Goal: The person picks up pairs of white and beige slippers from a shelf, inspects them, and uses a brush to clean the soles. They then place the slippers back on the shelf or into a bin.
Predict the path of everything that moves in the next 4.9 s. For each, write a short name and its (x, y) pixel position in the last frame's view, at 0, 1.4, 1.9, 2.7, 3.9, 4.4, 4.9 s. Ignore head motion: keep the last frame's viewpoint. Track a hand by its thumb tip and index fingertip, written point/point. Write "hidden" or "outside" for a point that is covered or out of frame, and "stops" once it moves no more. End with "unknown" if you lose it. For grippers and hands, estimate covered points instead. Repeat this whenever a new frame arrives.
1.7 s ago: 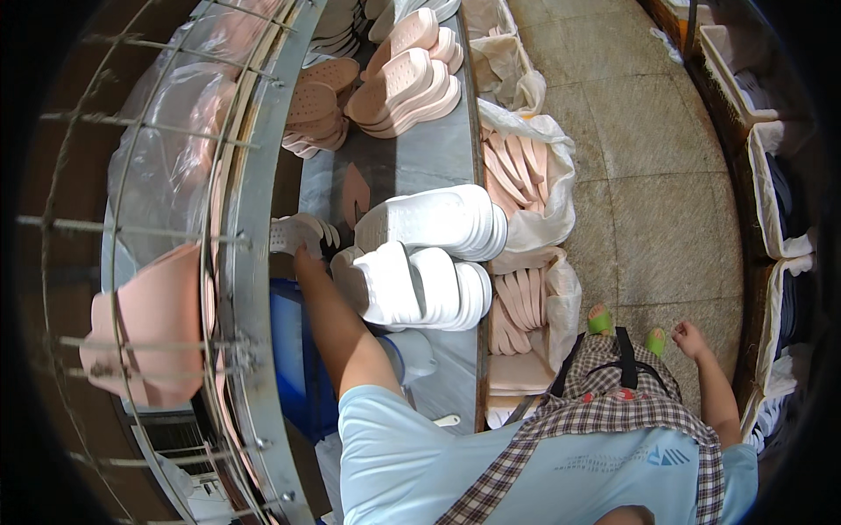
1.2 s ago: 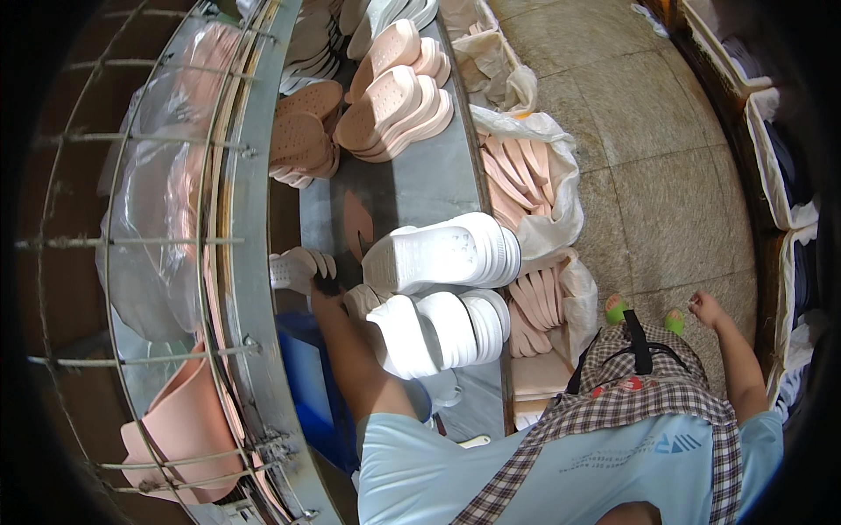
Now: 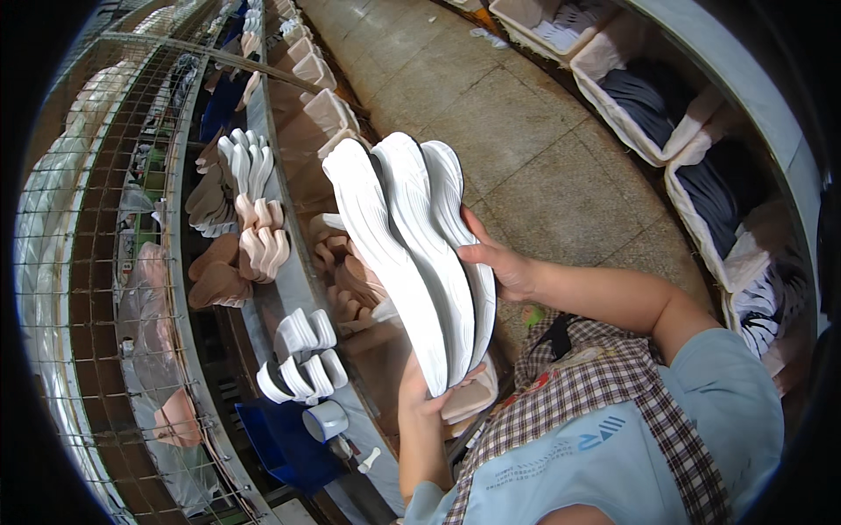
stack of white soles with black treads: (427, 249) (485, 292) (465, 274) (444, 252) (480, 288) (479, 282) (457, 286)
single white sole with black tread: (388, 266) (456, 295) (433, 287) (406, 285) (444, 309) (439, 300) (414, 312)
left hand: (432, 346)/(435, 325) (459, 274)/(476, 261) (441, 270)/(456, 256) (431, 285)/(436, 260) (440, 298)/(459, 276) (438, 292)/(432, 269) (433, 292)/(449, 271)
right hand: (450, 248)/(443, 207) (503, 243)/(492, 261) (485, 244)/(471, 249) (494, 309)/(484, 241) (507, 247)/(476, 241) (519, 272)/(500, 259) (501, 290)/(480, 259)

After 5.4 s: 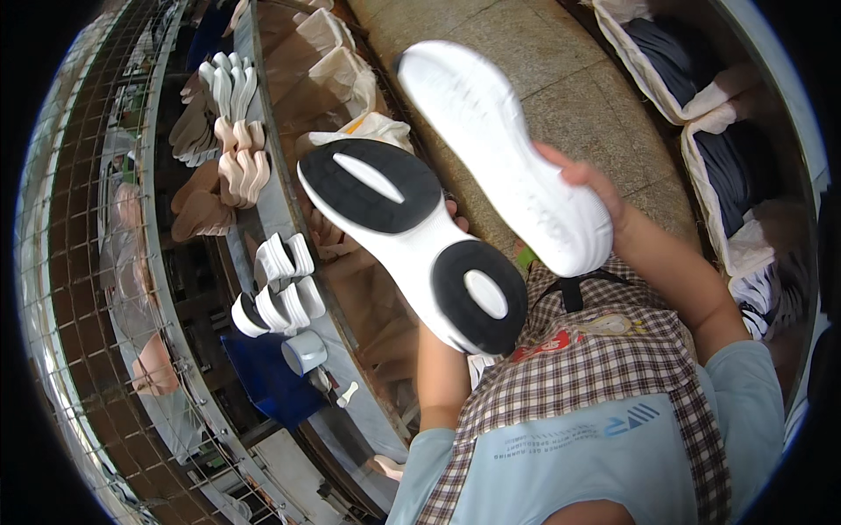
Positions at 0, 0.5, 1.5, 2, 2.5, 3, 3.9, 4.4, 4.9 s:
stack of white soles with black treads: (506, 157) (518, 176) (508, 197) (501, 233) (439, 259) (433, 225) (462, 221) (478, 326) (502, 333)
pair of white soles: (258, 311) (258, 311) (258, 311) (258, 311) (258, 311) (286, 309) (394, 290) (439, 340) (458, 351)
single white sole with black tread: (413, 243) (381, 273) (396, 288) (460, 250) (462, 233) (463, 205) (489, 196) (501, 316) (533, 322)
left hand: (402, 232)/(429, 190) (370, 246)/(411, 201) (374, 262)/(415, 218) (450, 241)/(451, 218) (297, 348)/(300, 343) (268, 321)/(285, 316) (418, 323)/(376, 312) (470, 344)/(427, 333) (457, 366)/(437, 348)
right hand: (564, 177)/(506, 156) (573, 181)/(520, 172) (565, 194)/(509, 178) (505, 238)/(498, 210) (465, 197)/(441, 222) (468, 167)/(438, 201) (514, 180)/(481, 208) (497, 318)/(489, 301) (545, 290)/(516, 300)

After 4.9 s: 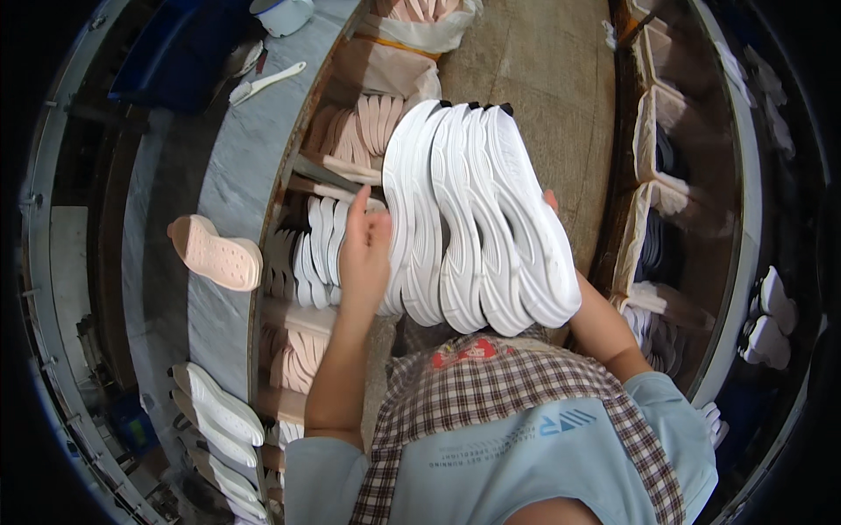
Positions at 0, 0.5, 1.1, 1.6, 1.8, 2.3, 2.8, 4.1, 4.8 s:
stack of white soles with black treads: (480, 217) (508, 266) (502, 282) (489, 309) (483, 315) (390, 295) (255, 88) outside outside
pair of white soles: (411, 210) (431, 256) (436, 276) (450, 302) (444, 305) (354, 293) hidden hidden hidden
single white sole with black tread: (535, 217) (546, 248) (552, 253) (548, 267) (542, 265) (454, 216) (255, 44) outside (520, 30)
white cleaning brush: (267, 83) (267, 83) (267, 83) (267, 83) (267, 83) (267, 83) hidden (342, 48) (450, 99)
left hand: (398, 231)/(369, 200) (389, 250)/(381, 226) (439, 285)/(406, 253) (468, 318)/(434, 287) (465, 320)/(426, 290) (396, 305)/(349, 291) (233, 163)/(211, 159) (546, 35)/outside (584, 96)/(531, 90)
right hand: (552, 195)/(499, 196) (556, 217)/(506, 221) (564, 222)/(515, 222) (564, 236)/(519, 238) (557, 231)/(512, 238) (432, 157)/(388, 179) outside/(203, 21) (438, 2)/outside (592, 96)/(570, 68)

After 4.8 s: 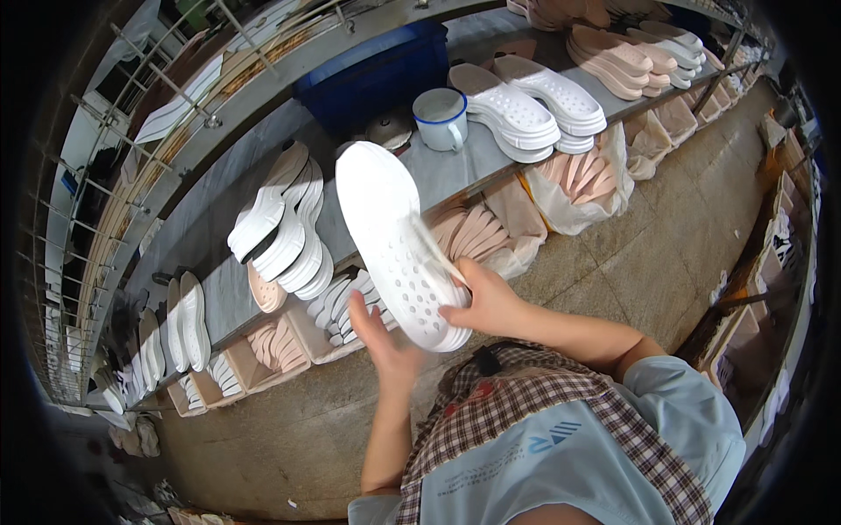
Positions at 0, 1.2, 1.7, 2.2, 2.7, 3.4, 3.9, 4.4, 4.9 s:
single white sole with black tread: (398, 247) (406, 303) (432, 319) (365, 356) (341, 387) (340, 389) (340, 387) (329, 369) (351, 366)
white cleaning brush: (436, 253) (450, 263) (465, 340) (402, 340) (376, 367) (371, 361) (359, 369) (480, 320) (406, 365)
left hand: (400, 316)/(374, 295) (396, 306)/(400, 294) (424, 318)/(415, 306) (353, 363)/(357, 338) (330, 389)/(344, 372) (327, 390)/(341, 370) (327, 389)/(339, 369) (321, 375)/(338, 356) (341, 373)/(361, 352)
right hand: (437, 317)/(446, 285) (464, 254)/(444, 245) (477, 305)/(461, 298) (389, 401)/(380, 387) (348, 446)/(345, 435) (338, 448)/(334, 435) (336, 448)/(327, 434) (392, 449)/(401, 432) (366, 468)/(373, 462)

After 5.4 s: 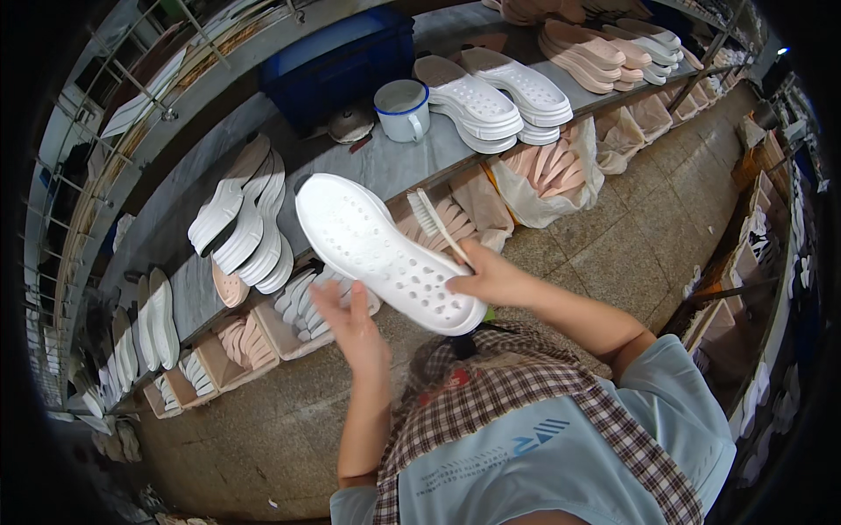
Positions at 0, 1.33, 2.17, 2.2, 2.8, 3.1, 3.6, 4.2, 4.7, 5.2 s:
single white sole with black tread: (386, 255) (362, 314) (378, 333) (379, 339) (379, 330) (381, 335) (378, 323) (382, 321) (380, 320) (376, 316)
white cleaning brush: (438, 227) (377, 135) (348, 280) (356, 304) (382, 324) (386, 335) (362, 285) (338, 224) (403, 110) (380, 169)
left hand: (366, 281)/(323, 270) (329, 297)/(339, 286) (349, 320)/(349, 310) (348, 321)/(349, 311) (348, 308)/(352, 299) (349, 313)/(351, 302) (348, 308)/(352, 296) (352, 306)/(354, 297) (347, 304)/(349, 297) (343, 299)/(351, 291)
right hand: (445, 290)/(454, 266) (407, 134)/(399, 126) (407, 320)/(387, 305) (409, 320)/(388, 308) (410, 306)/(390, 297) (409, 316)/(389, 306) (419, 308)/(398, 297) (389, 234)/(377, 221) (412, 106)/(413, 98) (421, 172)/(410, 165)

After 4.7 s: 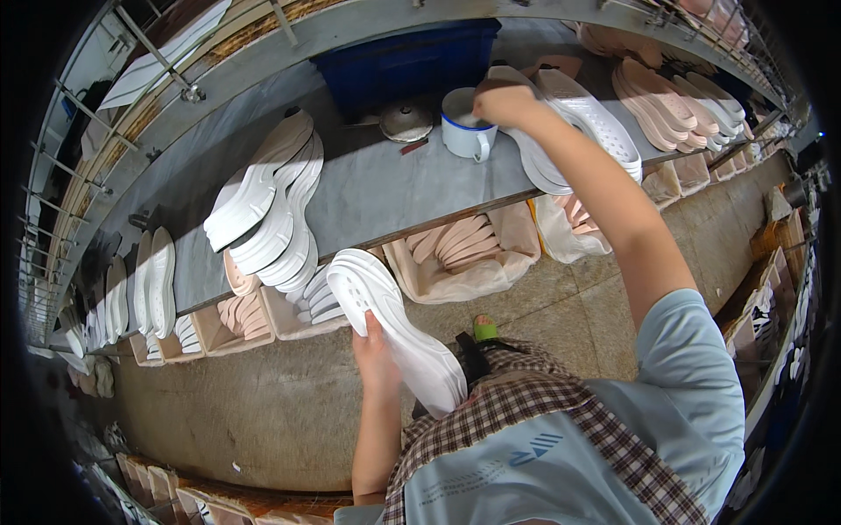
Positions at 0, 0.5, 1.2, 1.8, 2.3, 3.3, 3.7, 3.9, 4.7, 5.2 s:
single white sole with black tread: (397, 333) (392, 331) (384, 362) (384, 360) (388, 380) (387, 362) (381, 389) (357, 379) (308, 346) (297, 352)
white cleaning brush: (470, 115) (444, 183) (393, 367) (387, 353) (362, 324) (515, 292) (446, 315) (396, 319) (384, 331) (376, 339)
left hand: (366, 311)/(368, 301) (364, 306)/(371, 296) (359, 331)/(366, 315) (360, 331)/(366, 317) (366, 355)/(376, 349) (391, 342)/(381, 327) (381, 375)/(386, 373) (397, 410)/(395, 411) (461, 437)/(457, 436) (313, 387)/(297, 382)
right hand: (481, 114)/(483, 105) (489, 201)/(478, 188) (424, 346)/(406, 336) (422, 346)/(402, 332) (403, 333)/(393, 323) (499, 338)/(511, 324) (460, 343)/(457, 330) (414, 334)/(411, 325) (351, 328)/(344, 309) (387, 350)/(387, 327)

